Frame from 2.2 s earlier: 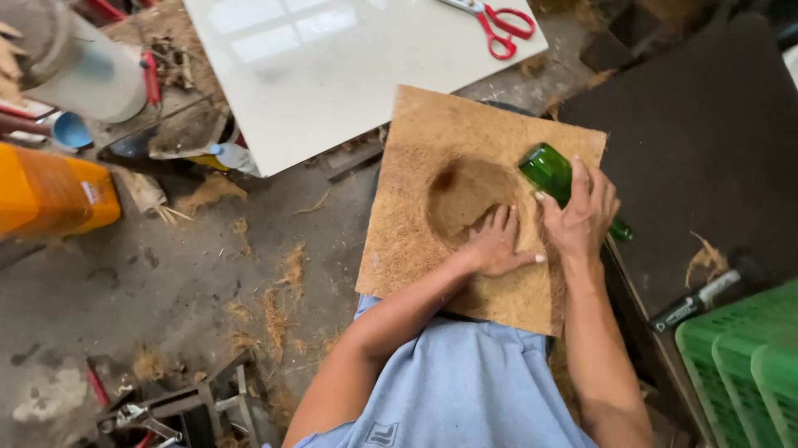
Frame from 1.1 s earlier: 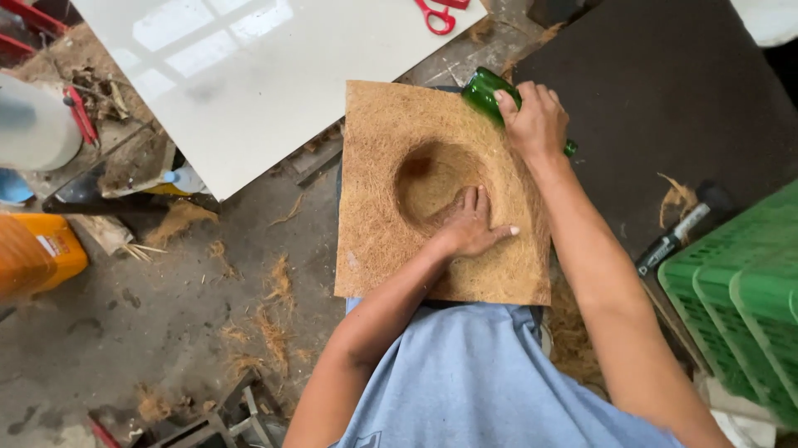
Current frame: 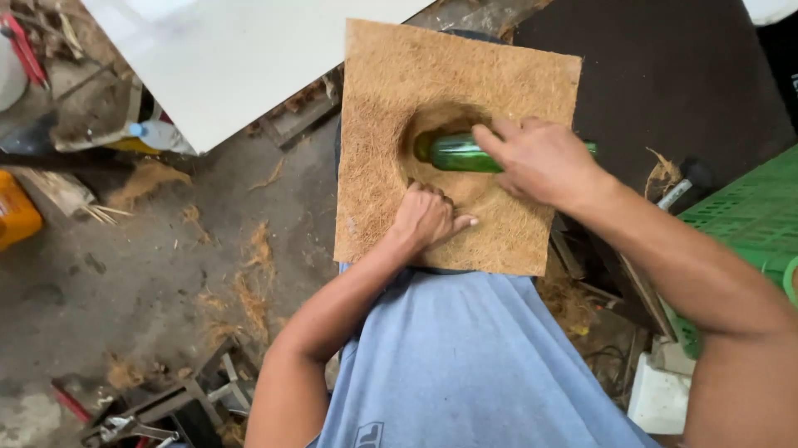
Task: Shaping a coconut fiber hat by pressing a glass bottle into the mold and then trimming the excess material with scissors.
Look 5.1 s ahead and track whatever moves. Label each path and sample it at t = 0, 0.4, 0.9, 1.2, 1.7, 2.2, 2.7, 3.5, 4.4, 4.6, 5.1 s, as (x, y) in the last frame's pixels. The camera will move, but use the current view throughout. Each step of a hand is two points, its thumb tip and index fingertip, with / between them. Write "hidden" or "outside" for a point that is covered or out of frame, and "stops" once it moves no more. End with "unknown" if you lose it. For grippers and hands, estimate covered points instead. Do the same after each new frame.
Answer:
green glass bottle: (501, 152) (486, 152) (493, 152) (472, 141) (462, 106) (456, 112) (458, 116) (473, 188) (492, 162) (467, 120) (475, 167)
left hand: (477, 223)/(444, 212) (474, 219)/(439, 222) (468, 206)/(454, 182) (384, 117)/(331, 88) (364, 111)/(346, 115) (362, 116)/(343, 115) (370, 113)/(343, 108) (374, 116)/(348, 110) (371, 116)/(342, 110) (375, 114)/(347, 109) (372, 120)/(346, 115)
right hand: (503, 182)/(480, 133) (481, 167)/(500, 154) (511, 171)/(495, 131) (483, 134)/(488, 117) (467, 66)/(468, 82) (445, 81)/(452, 99) (456, 83)/(463, 93) (485, 174)/(482, 183) (509, 133)/(515, 151) (466, 83)/(474, 96) (479, 148)/(476, 167)

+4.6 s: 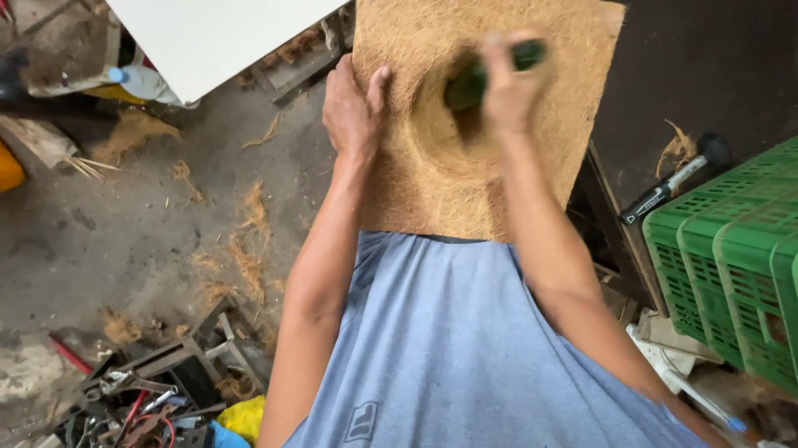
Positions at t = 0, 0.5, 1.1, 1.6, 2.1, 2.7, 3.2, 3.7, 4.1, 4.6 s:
green glass bottle: (489, 77) (494, 131) (515, 103) (520, 91) (565, 86) (554, 70) (519, 72) (471, 33) outside (542, 10)
right hand: (492, 33)/(499, 49) (499, 110)/(494, 132) (527, 67)/(528, 86) (527, 53)/(526, 79) (658, 66)/(637, 74) (617, 43)/(610, 39) (501, 103)/(528, 47) (464, 32)/(481, 12) outside (548, 23)/(565, 0)

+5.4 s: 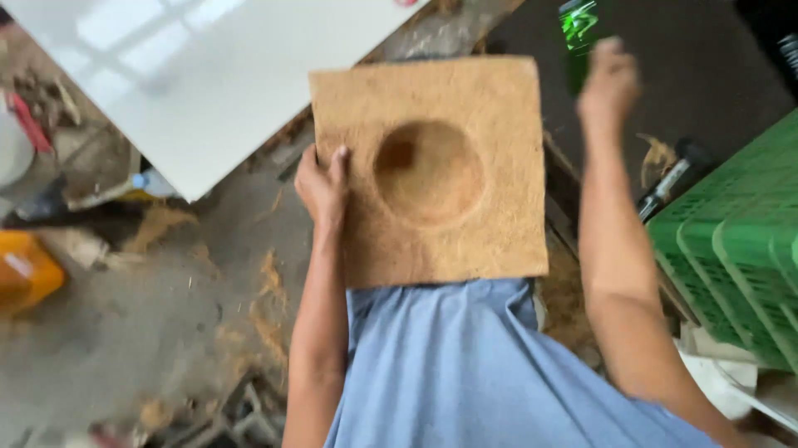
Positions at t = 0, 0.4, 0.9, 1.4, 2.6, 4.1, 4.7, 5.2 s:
green glass bottle: (582, 52) (520, 115) (498, 145) (487, 178) (486, 170) (466, 129) (493, 147) (485, 145)
left hand: (340, 150)/(332, 152) (351, 141)/(336, 142) (351, 135)/(333, 130) (349, 139)/(332, 135) (351, 139)/(332, 132) (355, 139)/(337, 136) stops
right hand: (612, 40)/(597, 61) (502, 130)/(535, 100) (500, 170)/(484, 121) (520, 171)/(481, 154) (507, 165)/(491, 146) (474, 106)/(486, 106) (504, 140)/(508, 136) (510, 133)/(501, 119)

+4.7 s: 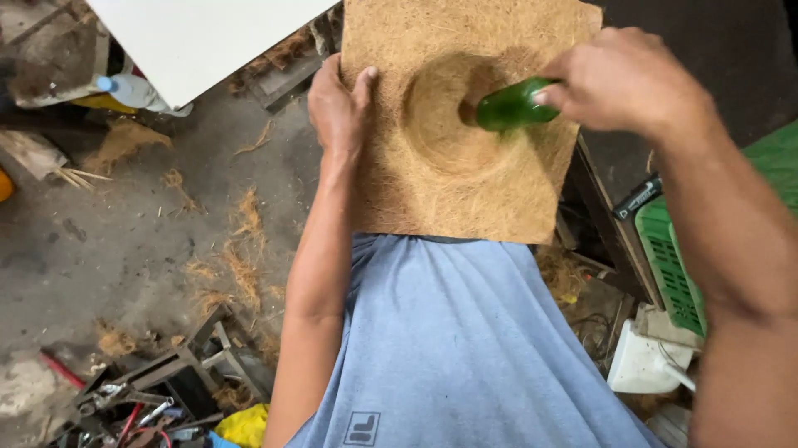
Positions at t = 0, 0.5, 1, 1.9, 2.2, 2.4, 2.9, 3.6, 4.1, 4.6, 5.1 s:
green glass bottle: (530, 102) (524, 99) (525, 141) (479, 157) (495, 171) (464, 177) (446, 148) (490, 95) (599, 92) (528, 151) (499, 178)
square coconut fiber sheet with a round hollow: (463, 112) (464, 115) (461, 114) (463, 112) (462, 113) (464, 115) (462, 117) (465, 119) (521, 58) (485, 105) (474, 119)
left hand: (373, 69)/(352, 61) (371, 69)/(352, 64) (370, 68)/(351, 61) (374, 86)/(345, 67) (375, 86)/(340, 69) (374, 89)/(344, 73) (376, 89)/(346, 73) (373, 91)/(362, 83) (433, 149)/(421, 126) (468, 268)/(477, 254) (392, 129)/(333, 87)
right hand: (546, 96)/(548, 93) (557, 88)/(547, 71) (547, 148)/(534, 123) (474, 185)/(465, 156) (486, 199)/(485, 168) (453, 210)/(450, 181) (425, 170)/(434, 144) (486, 98)/(496, 73) (587, 107)/(611, 70) (512, 166)/(527, 136) (487, 201)/(489, 168)

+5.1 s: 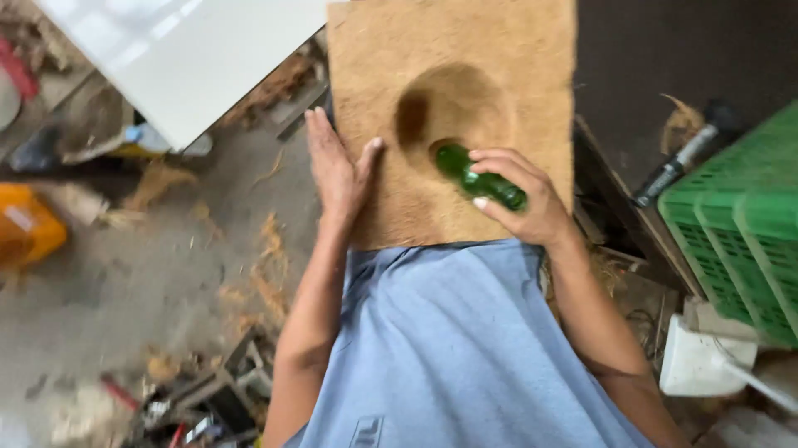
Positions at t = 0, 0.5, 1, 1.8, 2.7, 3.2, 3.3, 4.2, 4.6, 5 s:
green glass bottle: (480, 177) (480, 152) (412, 181) (405, 121) (430, 182) (477, 178) (485, 171) (500, 153) (473, 142) (372, 116)
square coconut fiber sheet with a round hollow: (454, 122) (447, 121) (449, 122) (444, 121) (442, 121) stops
left hand: (379, 142)/(317, 110) (364, 162)/(338, 152) (361, 161)/(339, 156) (363, 158)/(342, 150) (355, 161)/(332, 154) (442, 177)/(435, 153) (441, 202)/(423, 186) (417, 175)/(383, 124) (401, 172)/(372, 130) (380, 171)/(357, 140)
right hand: (473, 202)/(468, 169) (473, 169)/(475, 141) (394, 213)/(394, 188) (391, 123)/(393, 104) (416, 207)/(418, 188) (461, 188)/(472, 181) (484, 182)/(492, 178) (506, 154)/(517, 143) (457, 143)/(470, 131) (332, 104)/(340, 112)

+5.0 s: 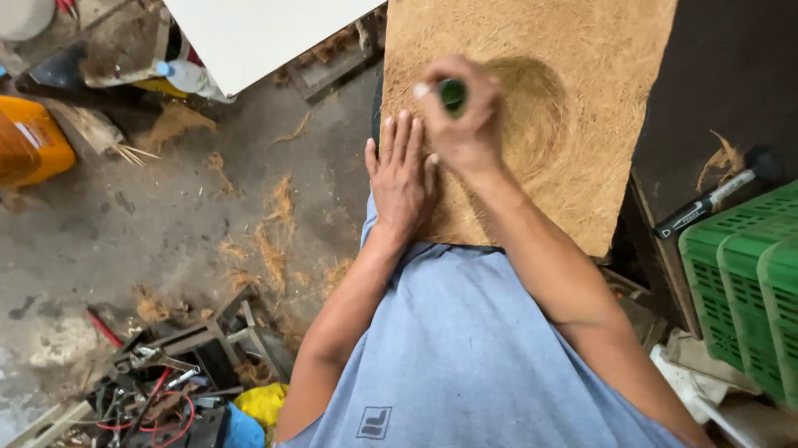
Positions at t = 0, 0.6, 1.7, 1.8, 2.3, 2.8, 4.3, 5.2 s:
green glass bottle: (456, 100) (466, 111) (488, 101) (457, 113) (465, 154) (497, 122) (519, 138) (568, 118)
left hand: (433, 156)/(417, 120) (417, 148)/(374, 113) (414, 104)/(404, 108) (410, 108)/(398, 112) (405, 35)/(388, 75) (405, 52)/(401, 72) (412, 41)/(407, 70) (399, 46)/(379, 79)
right hand: (419, 80)/(424, 90) (422, 95)/(432, 100) (455, 77)/(465, 79) (409, 108)/(410, 109) (421, 158)/(435, 166) (451, 117)/(450, 129) (538, 115)/(528, 136) (591, 82)/(585, 103)

